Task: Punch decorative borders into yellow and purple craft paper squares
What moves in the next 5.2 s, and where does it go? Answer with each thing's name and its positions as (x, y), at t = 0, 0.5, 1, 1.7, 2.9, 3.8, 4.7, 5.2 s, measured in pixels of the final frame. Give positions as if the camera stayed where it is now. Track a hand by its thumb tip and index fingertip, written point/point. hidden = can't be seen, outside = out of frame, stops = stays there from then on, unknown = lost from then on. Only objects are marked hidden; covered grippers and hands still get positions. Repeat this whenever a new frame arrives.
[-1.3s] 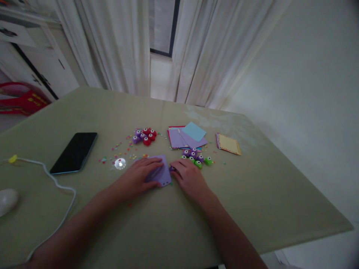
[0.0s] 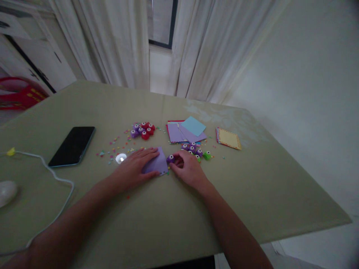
purple paper square with punched border: (155, 162) (155, 162) (154, 161) (155, 159) (155, 159) (151, 157) stops
purple craft punch: (171, 159) (170, 160) (167, 165) (167, 166) (167, 166) (170, 167) (164, 168) (167, 167)
left hand: (159, 172)/(160, 153) (159, 173)/(160, 153) (158, 170)/(161, 153) (158, 167)/(160, 152) (157, 167)/(160, 153) (155, 169)/(171, 166) (151, 168)/(162, 170) (153, 165)/(168, 164)
right hand: (171, 165)/(171, 159) (171, 165)/(171, 159) (169, 168)/(164, 162) (170, 169)/(165, 163) (169, 169)/(165, 162) (180, 147)/(171, 161) (170, 152)/(165, 167) (174, 151)/(173, 158)

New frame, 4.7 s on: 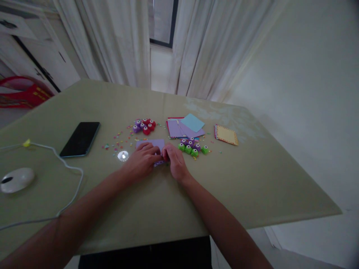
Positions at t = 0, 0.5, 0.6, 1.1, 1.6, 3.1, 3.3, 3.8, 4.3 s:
purple paper square with punched border: (151, 150) (152, 149) (153, 151) (155, 152) (156, 158) (153, 151) stops
purple craft punch: (164, 158) (167, 159) (167, 158) (180, 149) hidden hidden hidden hidden hidden
red craft punch: (146, 131) (146, 131) (146, 131) (146, 131) (146, 130) (164, 152) stops
left hand: (152, 160)/(163, 162) (153, 157)/(167, 156) (153, 154)/(163, 151) (155, 155)/(160, 146) (162, 166)/(159, 149) (157, 159)/(157, 143) (158, 161)/(157, 144) stops
right hand: (169, 143)/(165, 158) (173, 143)/(172, 150) (168, 150)/(169, 151) (177, 147)/(174, 147) (145, 132)/(143, 129) (166, 155)/(163, 151) (166, 155)/(162, 153) stops

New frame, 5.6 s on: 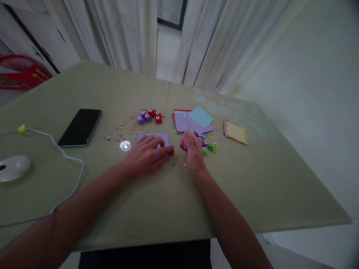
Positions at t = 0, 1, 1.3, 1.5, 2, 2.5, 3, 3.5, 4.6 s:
red craft punch: (171, 151) (168, 152) (168, 152) (170, 152) (169, 148) (184, 144) hidden hidden hidden
red craft punch: (158, 120) (158, 120) (158, 120) (158, 120) (158, 120) (158, 120) (158, 120) (172, 146) (170, 145)
left hand: (164, 154)/(173, 148) (158, 155)/(170, 152) (158, 154)/(170, 151) (158, 153)/(171, 151) (157, 148)/(159, 135) (160, 152)/(162, 138) (161, 158)/(163, 139) (160, 151)/(159, 135) (160, 152)/(159, 135)
right hand: (186, 132)/(185, 146) (170, 134)/(172, 150) (169, 134)/(171, 149) (174, 133)/(173, 148) (166, 148)/(166, 144) (182, 140)/(181, 137) (161, 121)/(157, 119) (173, 146)/(171, 146) (171, 148)/(166, 142)

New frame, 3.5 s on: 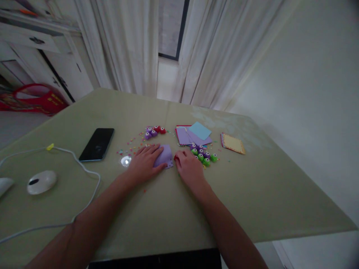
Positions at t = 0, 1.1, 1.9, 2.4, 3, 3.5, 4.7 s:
left hand: (165, 163)/(164, 148) (165, 164)/(163, 149) (167, 167)/(167, 151) (167, 168)/(167, 151) (170, 165)/(175, 153) (164, 164)/(174, 161) (158, 162)/(174, 161)
right hand: (177, 158)/(175, 157) (175, 159)/(171, 154) (177, 161)/(170, 157) (177, 162)/(170, 157) (182, 148)/(180, 154) (176, 143)/(173, 156) (178, 143)/(175, 157)

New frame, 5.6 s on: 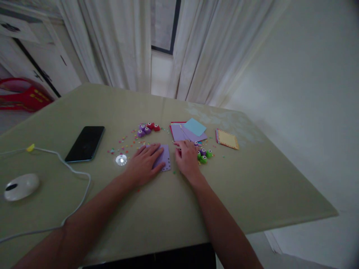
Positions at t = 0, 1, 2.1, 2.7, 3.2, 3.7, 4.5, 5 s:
purple craft punch: (147, 131) (174, 153) (173, 153) (167, 154) stops
right hand: (177, 148)/(173, 145) (175, 155)/(171, 152) (172, 155)/(172, 152) (169, 156)/(166, 152) stops

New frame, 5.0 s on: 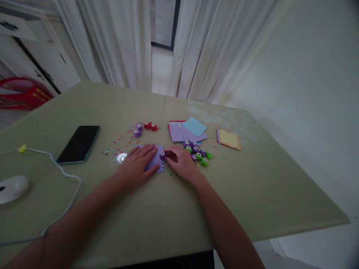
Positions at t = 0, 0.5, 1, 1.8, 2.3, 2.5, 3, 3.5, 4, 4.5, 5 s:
purple paper square with punched border: (153, 159) (153, 159) (154, 159) (152, 160) (150, 158) (152, 159) (154, 162) (157, 166) (158, 168) (158, 165) (155, 162)
purple craft punch: (163, 155) (163, 156) (160, 155) (158, 156) (161, 154) (161, 154) (169, 152) (172, 149) hidden hidden hidden
purple craft punch: (137, 133) (137, 133) (137, 133) (137, 133) (137, 133) (137, 133) (137, 133) (137, 133) (140, 136) (179, 143) (169, 152)
left hand: (158, 165)/(158, 149) (159, 160)/(163, 149) (156, 160)/(162, 157) (149, 160)/(160, 159) (156, 160)/(160, 147) (157, 162)/(160, 148) (158, 165)/(158, 149) (163, 171)/(163, 154) (164, 172)/(164, 156) (164, 172)/(164, 152) (160, 166)/(158, 148)
right hand: (165, 157)/(162, 154) (170, 149)/(167, 149) (154, 126)/(158, 143) (159, 129)/(161, 147) (179, 133)/(174, 146) (170, 140)/(171, 147) (168, 154)/(168, 149) (170, 150)/(167, 143) (144, 135)/(136, 134) (178, 146)/(175, 143) (168, 153)/(167, 150)

